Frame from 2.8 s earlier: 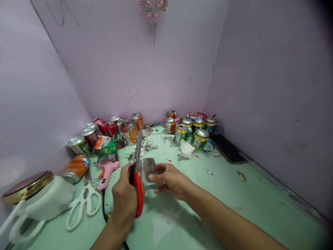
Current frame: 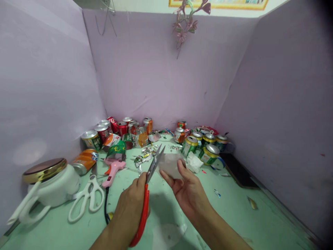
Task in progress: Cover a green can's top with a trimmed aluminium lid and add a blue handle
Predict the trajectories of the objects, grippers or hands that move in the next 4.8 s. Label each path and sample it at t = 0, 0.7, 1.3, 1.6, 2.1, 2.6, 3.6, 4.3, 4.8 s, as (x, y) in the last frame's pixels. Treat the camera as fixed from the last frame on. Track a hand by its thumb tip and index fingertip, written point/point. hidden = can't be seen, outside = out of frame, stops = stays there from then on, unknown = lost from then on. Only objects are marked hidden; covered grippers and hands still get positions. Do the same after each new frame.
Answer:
red and green handled scissors: (146, 186) (137, 178) (139, 184) (141, 190) (136, 195) stops
cut aluminium can sheet: (171, 165) (174, 164) (177, 175) (187, 206) (183, 211) (182, 204) (182, 196) (183, 203) (183, 215)
left hand: (141, 193)/(146, 175) (139, 180)/(138, 181) (141, 186)/(138, 181) (143, 189)/(138, 183) (172, 223)/(185, 216) (172, 231)/(187, 215) (179, 220)/(194, 211) (178, 219)/(190, 219) (183, 210)/(185, 215)
right hand: (177, 159)/(175, 159) (177, 162)/(178, 158) (177, 173)/(178, 171) (187, 200)/(183, 190) (190, 220)/(172, 189) (201, 183)/(207, 206) (192, 193)/(197, 216) (194, 211)/(197, 216) (186, 205)/(188, 220)

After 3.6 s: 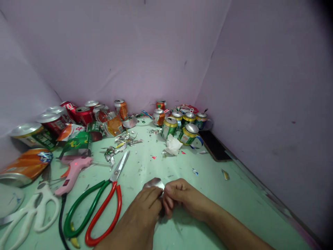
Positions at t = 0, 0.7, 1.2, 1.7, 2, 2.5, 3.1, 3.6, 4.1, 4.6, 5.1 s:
cut aluminium can sheet: (156, 188) (158, 194) (156, 210) (150, 203) stops
left hand: (153, 213)/(170, 200) (153, 212)/(165, 209) (156, 205)/(158, 210) (155, 213)/(161, 222) (152, 215)/(160, 223) (153, 217)/(158, 229) (152, 219)/(156, 231) (156, 210)/(162, 219) (160, 215)/(162, 228) stops
right hand: (165, 185)/(171, 208) (167, 204)/(172, 206) (159, 199)/(163, 212) (156, 206)/(160, 219) (157, 208)/(160, 220) (156, 210)/(162, 221) (156, 210)/(161, 221) (160, 208)/(162, 219) (159, 210)/(162, 221) (158, 212)/(161, 225) (158, 212)/(161, 226)

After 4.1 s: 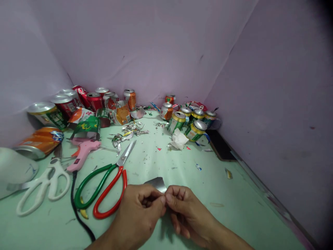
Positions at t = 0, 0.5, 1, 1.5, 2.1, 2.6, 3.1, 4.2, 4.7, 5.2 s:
left hand: (165, 199)/(167, 210) (165, 199)/(166, 210) (166, 201)/(166, 211) (165, 201)/(165, 210) (166, 201)/(164, 211) (163, 203)/(161, 211) (166, 204)/(165, 212) (163, 203)/(163, 214) (166, 205)/(166, 201) (163, 204)/(165, 214)
right hand: (166, 193)/(166, 205) (165, 195)/(166, 208) (165, 196)/(166, 208) (164, 196)/(166, 208) (165, 197)/(165, 209) (164, 199)/(165, 209) (164, 199)/(166, 210) (165, 200)/(166, 210) (166, 195)/(166, 209) (166, 197)/(166, 211)

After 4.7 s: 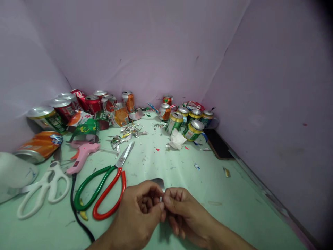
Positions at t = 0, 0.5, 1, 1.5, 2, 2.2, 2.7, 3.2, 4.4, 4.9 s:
left hand: (164, 205)/(164, 200) (160, 204)/(163, 213) (163, 202)/(164, 213) (165, 208)/(163, 210) (151, 222)/(157, 211) (145, 212)/(156, 208) (146, 208)/(157, 208) (152, 204)/(157, 205) (150, 207)/(157, 212) (155, 204)/(160, 211)
right hand: (163, 195)/(164, 209) (163, 197)/(163, 211) (163, 196)/(164, 210) (164, 200)/(164, 209) (168, 184)/(166, 197) (168, 182)/(165, 197) (167, 181)/(164, 196) (165, 187)/(167, 192) (161, 206)/(162, 210) (163, 211)/(164, 206)

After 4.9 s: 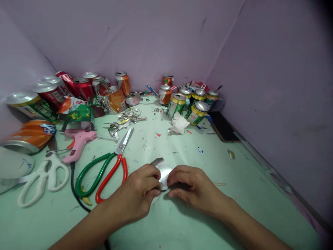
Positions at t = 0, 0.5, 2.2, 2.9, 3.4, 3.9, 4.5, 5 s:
cut aluminium can sheet: (162, 174) (162, 174) (159, 167) (160, 168) (162, 168) stops
right hand: (167, 194)/(168, 190) (166, 191)/(168, 192) (170, 176)/(166, 177) (169, 187)/(165, 183) (173, 188)/(159, 168) (170, 186)/(160, 170) (172, 185)/(162, 171) (179, 197)/(160, 190)

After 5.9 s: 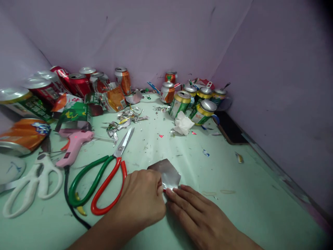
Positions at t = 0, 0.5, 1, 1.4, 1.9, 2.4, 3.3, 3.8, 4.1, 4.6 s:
left hand: (156, 186)/(156, 195) (156, 186)/(156, 195) (155, 188)/(155, 194) (157, 183)/(154, 192) (158, 182)/(154, 193) (149, 194)/(166, 195) (146, 191)/(160, 191) (146, 190)/(157, 191) (154, 187)/(158, 191) (153, 187)/(159, 192)
right hand: (180, 218)/(165, 206) (177, 222)/(165, 206) (172, 220)/(165, 204) (169, 229)/(168, 209) (170, 219)/(172, 210) (174, 209)/(169, 206) (172, 191)/(167, 191) (171, 186)/(168, 189) (172, 183)/(171, 188) (173, 182)/(173, 189)

